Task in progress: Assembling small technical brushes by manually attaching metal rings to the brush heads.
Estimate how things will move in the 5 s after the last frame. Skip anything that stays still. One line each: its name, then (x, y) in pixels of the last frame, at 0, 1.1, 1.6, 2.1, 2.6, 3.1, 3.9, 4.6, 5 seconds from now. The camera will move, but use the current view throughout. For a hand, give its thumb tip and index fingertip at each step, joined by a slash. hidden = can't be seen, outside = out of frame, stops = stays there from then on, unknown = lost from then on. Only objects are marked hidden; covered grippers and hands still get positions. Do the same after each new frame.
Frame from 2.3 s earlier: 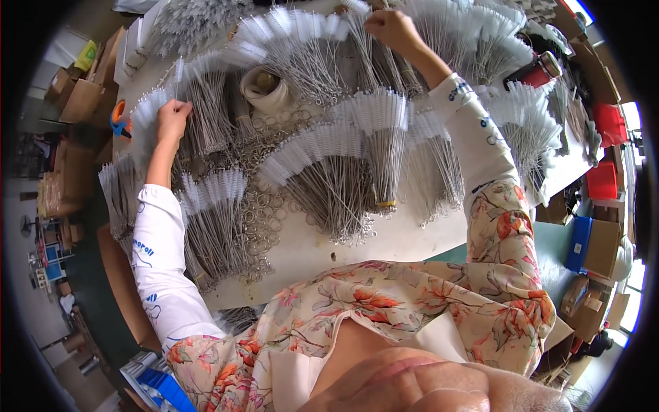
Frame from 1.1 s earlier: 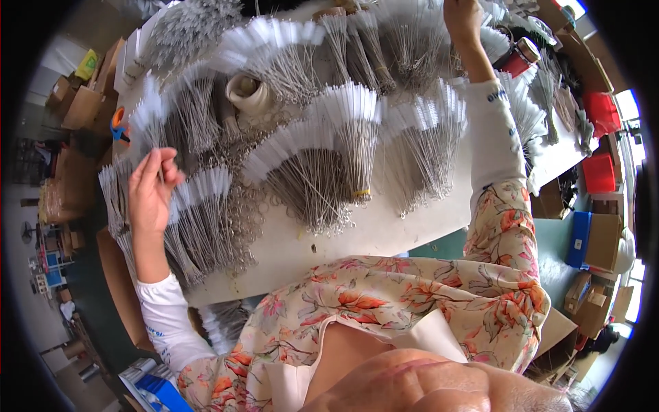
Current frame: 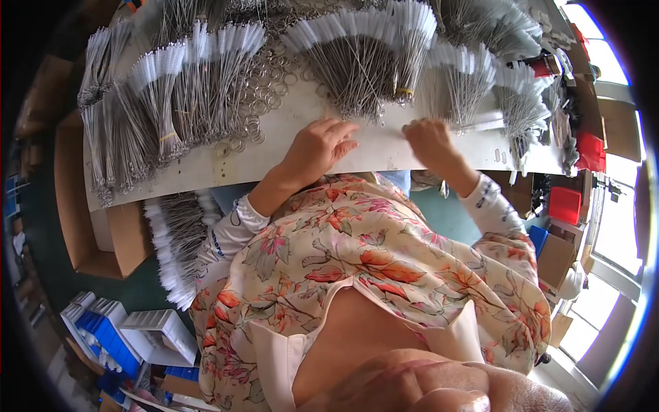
bunch of white wire brushes: (445, 128) (381, 107) (372, 128) (374, 119) (351, 103) (341, 109) (338, 113) (338, 124) (343, 123)
metal split ring: hidden (294, 81) (325, 105) (317, 109) (315, 100) (306, 104) (303, 103) (306, 112) (293, 105)
left hand: (354, 147)/(355, 128) (288, 76)/(290, 82) (319, 94)/(325, 81) (316, 105)/(319, 86) (306, 110)/(313, 80) (300, 105)/(313, 78) (294, 104)/(306, 80) (300, 115)/(308, 89) (278, 91)/(287, 73)
right hand: (412, 133)/(413, 133) (356, 94)/(348, 97) (333, 123)/(328, 117) (331, 131)/(332, 123) (342, 92)/(327, 97) (326, 105)/(319, 107) (319, 104)/(315, 104) (323, 109)/(315, 103) (311, 122)/(309, 116)

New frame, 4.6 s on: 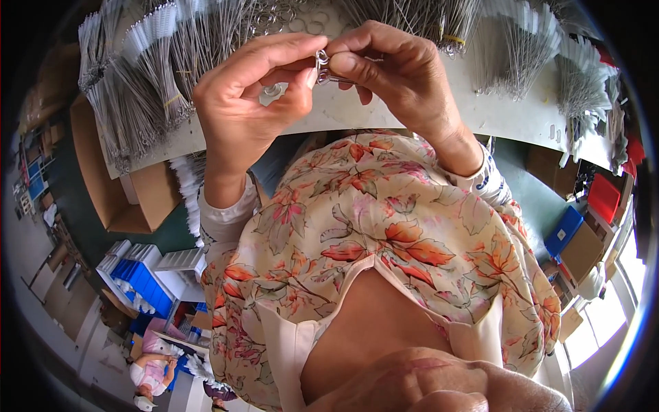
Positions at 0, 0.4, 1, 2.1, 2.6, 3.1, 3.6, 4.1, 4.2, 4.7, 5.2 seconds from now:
bunch of white wire brushes: (362, 78) (372, 73) (379, 91) stops
metal split ring: (319, 64) (305, 53) (293, 96) (293, 96) (293, 96) (293, 96) (293, 96) hidden hidden hidden hidden
bunch of white wire brushes: hidden hidden hidden hidden (78, 91) (105, 83) outside (399, 56) (426, 54) (420, 79) (500, 132)
left hand: (306, 70)/(313, 37) (280, 40)/(288, 17) (209, 21)/(210, 26) (115, 107)/(119, 112) (83, 95)/(89, 85) (103, 84)/(119, 70) outside (428, 33)/(442, 21) (430, 49)/(455, 31) (375, 88)/(379, 46) (393, 117)/(390, 92)
right hand: (335, 63)/(326, 55) (327, 75)/(325, 68) outside (509, 17)/(507, 18) (604, 87)/(601, 86) (587, 60)/(587, 63) unknown

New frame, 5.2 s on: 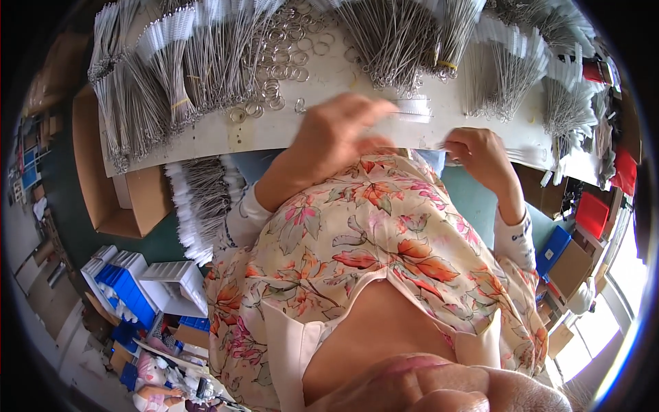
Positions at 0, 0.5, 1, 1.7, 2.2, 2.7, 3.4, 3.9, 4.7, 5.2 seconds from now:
bunch of white wire brushes: (391, 109) (381, 115) (379, 123) (386, 85) (380, 98) (395, 102) (395, 104) (358, 112) (286, 160) (213, 196)
metal split ring: hidden (305, 97) (324, 109) (348, 73) (336, 79) (325, 88) (329, 95) (310, 105) (278, 153) (182, 203)
bunch of white wire brushes: (489, 153) (382, 121) (392, 130) hidden hidden hidden hidden hidden hidden hidden
left hand: (391, 137)/(390, 113) (301, 91)/(299, 91) (312, 107)/(330, 97) (334, 75)/(338, 46) (323, 78)/(334, 54) (310, 94)/(324, 68) (315, 93)/(325, 69) (305, 101)/(316, 73) (261, 144)/(259, 133) (176, 198)/(180, 180)
right hand: (442, 157)/(440, 156) (337, 116)/(332, 110) (358, 118)/(347, 123) (367, 75)/(351, 67) (358, 94)/(351, 85) (344, 98)/(345, 86) (352, 88)/(347, 78) (339, 106)/(327, 98) (303, 134)/(297, 129) (225, 164)/(224, 145)

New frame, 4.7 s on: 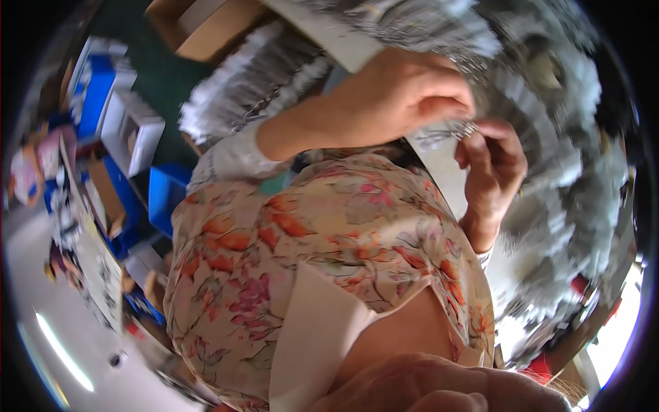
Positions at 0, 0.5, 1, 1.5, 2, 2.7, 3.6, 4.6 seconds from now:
bunch of white wire brushes: (441, 133) (345, 84) (298, 64) (285, 59) hidden hidden hidden hidden
metal split ring: (468, 128) (442, 72) hidden hidden hidden hidden hidden hidden
bunch of white wire brushes: hidden hidden hidden hidden hidden hidden outside (533, 34)
left hand: (456, 110)/(463, 105) (430, 60)/(434, 58) (309, 62)/(311, 57) (299, 63)/(300, 54) (316, 53)/(322, 47) outside outside (530, 25)/(534, 24)
right hand: (470, 135)/(470, 129) (435, 89)/(449, 82) (376, 137)/(376, 132) (381, 136)/(383, 134) (401, 136)/(396, 135) (596, 135)/(592, 130) (612, 158)/(609, 155) (600, 157)/(602, 158)

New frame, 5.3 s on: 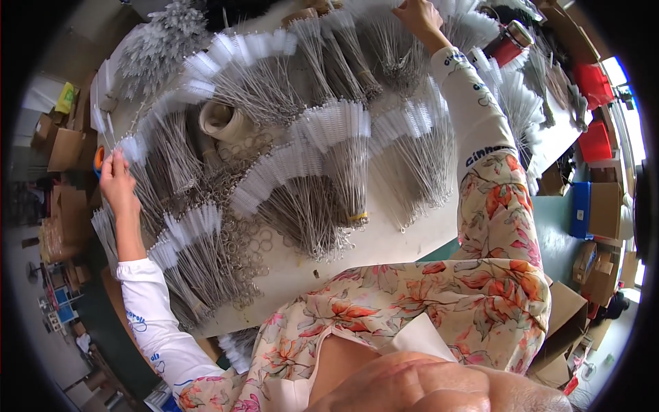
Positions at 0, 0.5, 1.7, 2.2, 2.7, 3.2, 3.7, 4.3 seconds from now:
bunch of white wire brushes: (110, 144) (207, 145) (379, 258) (385, 240) (337, 272) (358, 256) (337, 290) (356, 264)
metal split ring: hidden hidden hidden (283, 206) (296, 238) (302, 251) (298, 254) (313, 270)
left hand: (118, 153)/(124, 151) (204, 185)/(218, 169) (337, 298)/(333, 290) (275, 250)/(268, 247) (268, 308)/(267, 296) (276, 322)/(265, 312) (274, 318)/(259, 319) (280, 331)/(280, 319)
right hand: (397, 10)/(404, 11) (366, 26)/(352, 17) (346, 284)/(347, 286) (341, 269)/(340, 265) (293, 317)/(287, 318) (296, 314)/(287, 317) (292, 336)/(288, 332) (307, 319)/(295, 325)

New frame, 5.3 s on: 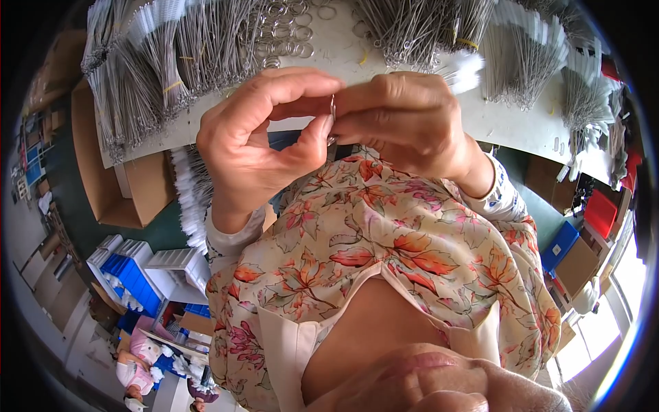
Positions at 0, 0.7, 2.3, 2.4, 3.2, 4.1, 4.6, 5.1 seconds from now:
bunch of white wire brushes: (407, 101) (383, 88) (421, 106) stops
metal split ring: (333, 109) (315, 65) (283, 105) (283, 105) (283, 105) (283, 105) hidden hidden
bunch of white wire brushes: hidden hidden hidden hidden (99, 74) (428, 82) (442, 89) (518, 140)
left hand: (325, 111)/(328, 79) (280, 42)/(279, 18) (126, 81)/(128, 85) (125, 82)/(127, 85) (104, 73)/(115, 62) (431, 64)/(454, 56) (384, 118)/(393, 11) (282, 97)/(273, 90)
right hand: (363, 133)/(347, 125) (330, 88)/(328, 81) (523, 40)/(522, 37) (519, 38)/(518, 35) unknown

